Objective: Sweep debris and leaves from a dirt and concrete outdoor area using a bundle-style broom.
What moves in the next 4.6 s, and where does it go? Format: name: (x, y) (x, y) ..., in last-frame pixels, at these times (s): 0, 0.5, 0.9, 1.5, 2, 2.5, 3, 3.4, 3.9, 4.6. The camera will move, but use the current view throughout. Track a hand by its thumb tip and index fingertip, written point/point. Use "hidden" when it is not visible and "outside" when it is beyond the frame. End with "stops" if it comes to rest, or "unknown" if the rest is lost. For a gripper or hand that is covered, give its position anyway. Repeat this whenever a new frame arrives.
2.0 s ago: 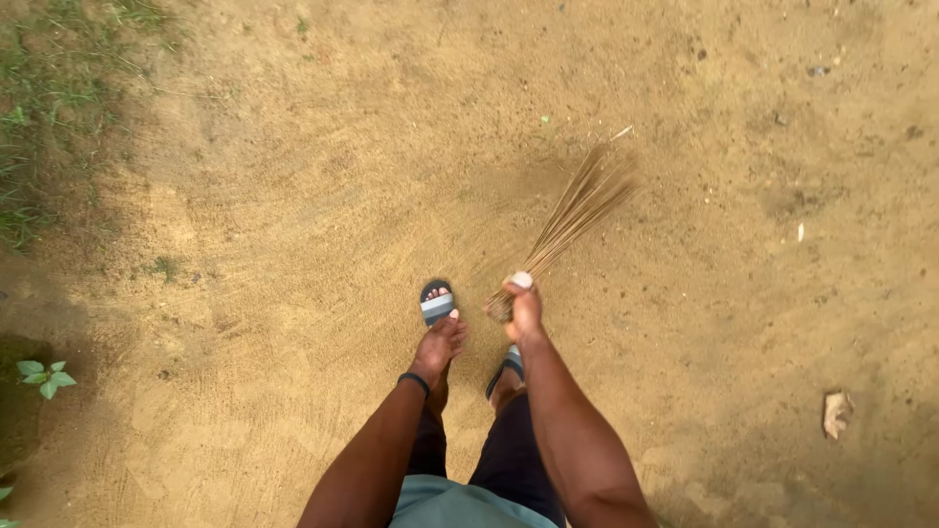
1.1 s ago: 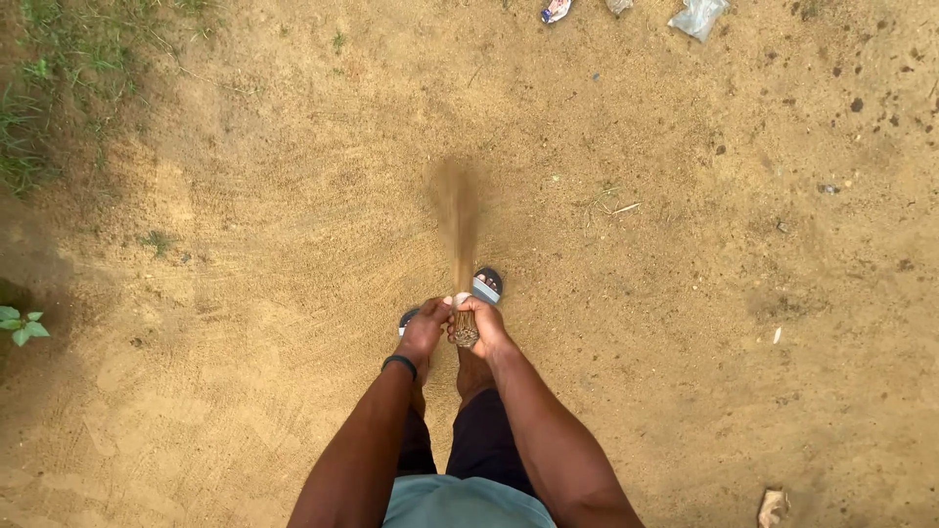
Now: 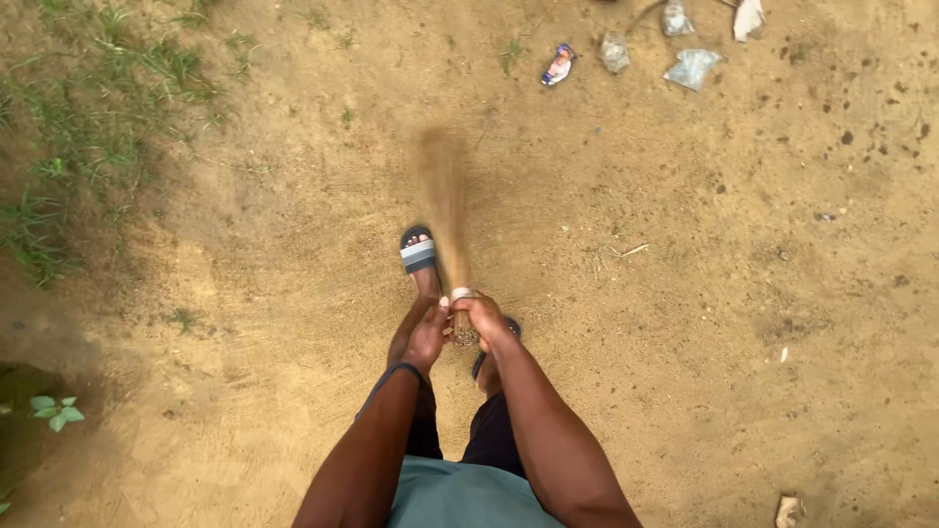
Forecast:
bundle broom: (453, 246) (527, 213) (355, 201) (497, 153) (434, 154) (426, 132) (264, 67) (480, 71) (343, 10) outside
left hand: (444, 302)/(453, 306) (414, 260)/(417, 263) (360, 243)/(376, 248) (426, 212)/(433, 212) (449, 200)/(453, 202) (421, 167)/(426, 164) (290, 125)/(296, 130) (272, 111)/(275, 119) (268, 56)/(270, 65) (353, 46)/(346, 53)
right hand: (456, 301)/(453, 295) (479, 267)/(495, 258) (374, 244)/(383, 227) (469, 178)/(466, 181) (454, 194)/(442, 202) (433, 175)/(428, 184) (298, 140)/(293, 111) (457, 91)/(461, 92) (356, 65)/(366, 62) (406, 2)/(408, 4)

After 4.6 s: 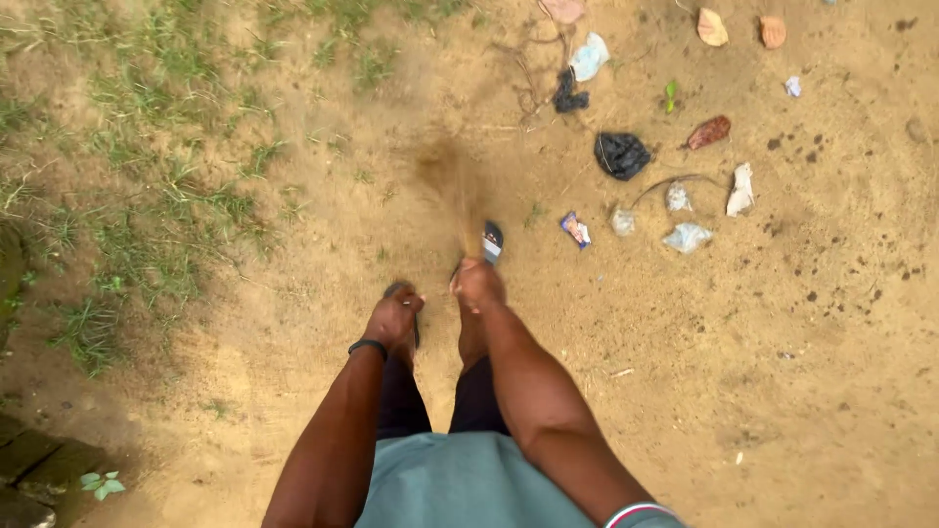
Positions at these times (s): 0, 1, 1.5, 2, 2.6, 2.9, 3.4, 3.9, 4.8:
bundle broom: (464, 217) (616, 177) (580, 149) (530, 79) (544, 16) (582, 35) outside outside outside
black plastic bag: (622, 154) (748, 185) (759, 207) stops
small black plastic scrap: (568, 92) (568, 92) (606, 115) (660, 169) stops
crumpled clear plastic: (678, 197) (712, 204) (738, 249) stops
pink leaf: (563, 9) (563, 9) (563, 9) (563, 9) (563, 9) (734, 62) (742, 73) stops
small red leaf: outside outside outside outside outside outside (695, 7) stops
left hand: (419, 299)/(410, 289) (500, 207)/(489, 214) (489, 130)/(490, 137) (502, 77)/(486, 98) (487, 55)/(476, 71) (534, 16)/(519, 26) (558, 13)/(541, 24) outside outside
right hand: (465, 270)/(465, 258) (556, 211)/(557, 207) (544, 188)/(543, 186) (506, 142)/(499, 141) (529, 84)/(531, 73) (511, 84)/(518, 86) (582, 2)/(557, 27) outside outside

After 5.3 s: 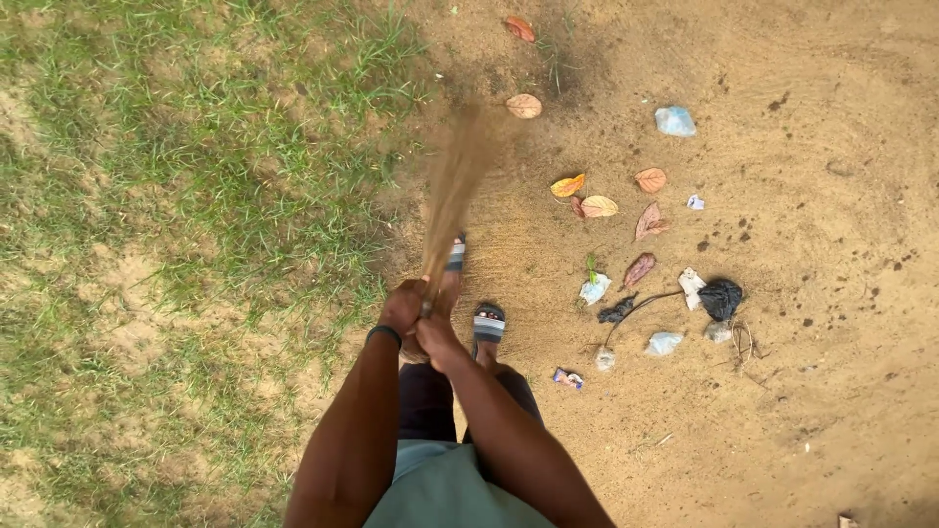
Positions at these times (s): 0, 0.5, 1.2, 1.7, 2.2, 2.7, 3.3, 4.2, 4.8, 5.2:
bundle broom: (445, 227) (444, 210) (551, 161) (501, 104) (475, 59) (537, 5) outside outside outside outside
orange-tan leaf: (524, 106) (524, 106) (617, 76) stops
narrow red-brown leaf: (519, 28) (519, 28) (519, 28) (534, 12) (656, 26) stops
small yellow leaf: hidden hidden outside outside outside outside (780, 49) stops
left hand: (419, 297)/(424, 283) (425, 273)/(429, 280) (460, 207)/(465, 216) (478, 178)/(481, 149) (443, 122)/(443, 121) (436, 87)/(448, 81) (430, 22)/(438, 16) outside outside outside
right hand: (414, 322)/(404, 315) (444, 279)/(443, 280) (489, 220)/(484, 225) (490, 176)/(482, 181) (442, 130)/(440, 135) (457, 51)/(453, 60) (464, 1)/outside outside outside outside

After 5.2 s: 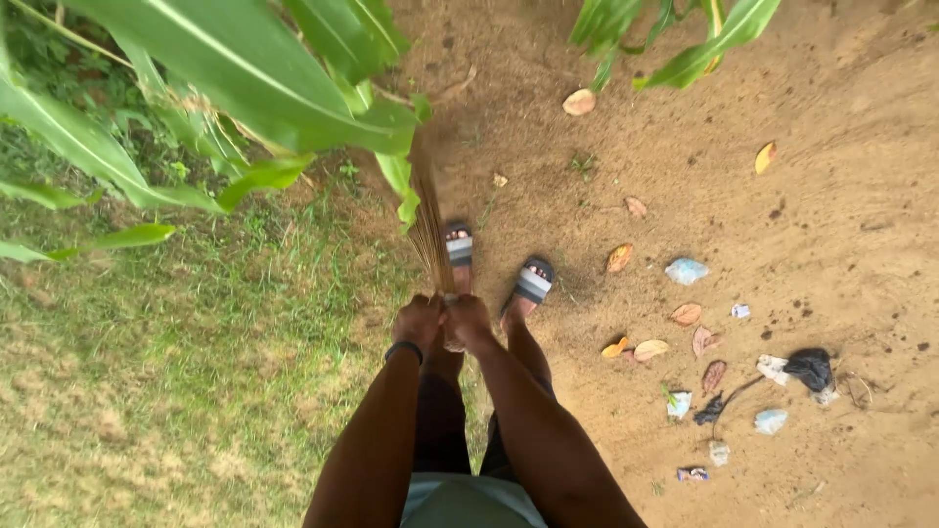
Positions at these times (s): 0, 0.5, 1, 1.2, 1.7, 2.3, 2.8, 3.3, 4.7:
bundle broom: (431, 242) (496, 174) (488, 127) (514, 142) (567, 207) (645, 284) (673, 310) (674, 204) (703, 136)
left hand: (437, 289)/(427, 305) (423, 251)/(437, 276) (429, 227)/(455, 238) (445, 227)/(457, 236) (498, 238)/(504, 251) (574, 300)/(560, 297) (601, 304)/(598, 296) (616, 240)/(597, 250) (675, 163)/(641, 169)
right hand: (443, 300)/(446, 307) (446, 228)/(451, 222) (455, 200)/(468, 185) (468, 209)/(492, 194) (522, 252)/(528, 244) (603, 331)/(595, 321) (613, 339)/(606, 330) (641, 269)/(634, 256) (659, 182)/(661, 170)

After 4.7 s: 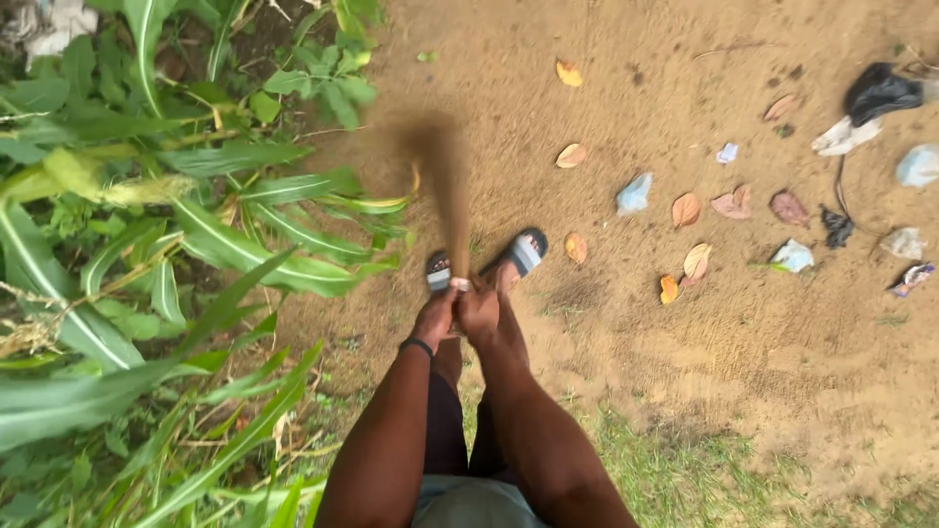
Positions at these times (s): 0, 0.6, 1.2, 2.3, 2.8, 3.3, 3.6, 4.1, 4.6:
bundle broom: (453, 227) (515, 233) (627, 211) (615, 265) (656, 166) (649, 219) (643, 241) (627, 315) (598, 426)
light blue plastic sachet: (634, 194) (634, 194) (634, 194) (634, 194) (634, 194) (622, 380) (616, 397) (616, 397) (621, 412)
orange-tan leaf: (575, 248) (575, 248) (575, 248) (575, 248) (575, 248) (689, 37) outside stops
peach oval leaf: (571, 155) (571, 155) (644, 128) (733, 101) stops
left hand: (448, 285)/(450, 289) (529, 287)/(519, 310) (583, 270)/(571, 297) (564, 204)/(544, 209) (595, 167)/(579, 146) (579, 204)/(559, 196) (578, 208)/(561, 203) (580, 263)/(568, 259) (596, 330)/(585, 322)
right hand: (460, 295)/(461, 273) (533, 299)/(535, 274) (620, 279)/(629, 275) (578, 233)/(575, 229) (596, 181)/(598, 181) (580, 258)/(589, 254) (611, 243)/(598, 242) (605, 300)/(593, 298) (580, 398)/(577, 391)

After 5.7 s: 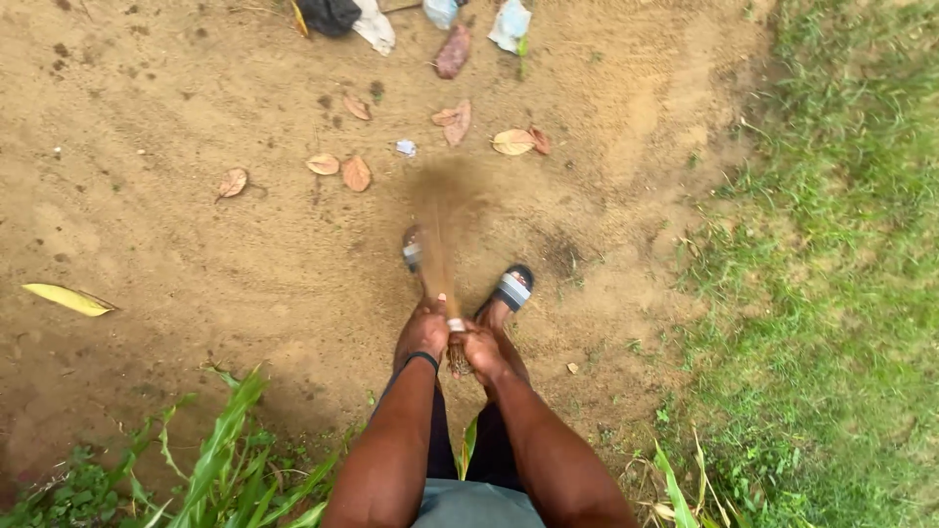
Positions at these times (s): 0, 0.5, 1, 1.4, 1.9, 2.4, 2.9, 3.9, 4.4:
bundle broom: (445, 271) (532, 234) (505, 213) (450, 180) (421, 136) (434, 93) (351, 130) outside outside
black plastic bag: (329, 13) (329, 13) (329, 13) (329, 13) (329, 13) outside outside outside outside
white paper scrap: (374, 26) (374, 26) (374, 26) (374, 26) (374, 26) outside outside outside outside
light blue plastic sachet: (440, 10) (440, 10) (440, 10) (440, 10) (440, 10) outside (253, 4) (174, 7) outside
dark reddish-brown leaf: (452, 51) (452, 51) (452, 51) (452, 51) (452, 51) (384, 40) (115, 99) stops
pink leaf: (456, 122) (456, 122) (163, 168) (143, 183) stops
cream leaf: (512, 141) (512, 141) (240, 122) (227, 128) stops
round orange leaf: (355, 173) (215, 162) stops
small white-purple paper: (405, 147) (405, 147) (190, 190) (168, 188) stops
narrow red-brown leaf: (357, 107) (357, 107) (298, 91) (292, 76) (292, 76) (292, 76) hidden hidden hidden
left hand: (441, 295)/(430, 309) (430, 275)/(426, 275) (428, 260)/(421, 261) (451, 247)/(444, 251) (476, 187)/(444, 178) (475, 154)/(456, 154) (397, 133)/(379, 155) (384, 55)/(352, 79) (434, 44)/(428, 75)
right hand: (457, 338)/(450, 320) (511, 280)/(512, 274) (488, 266)/(464, 267) (497, 269)/(502, 241) (502, 207)/(494, 182) (501, 163)/(499, 145) (415, 183)/(410, 172) (415, 81)/(426, 60) (480, 15)/(473, 21)

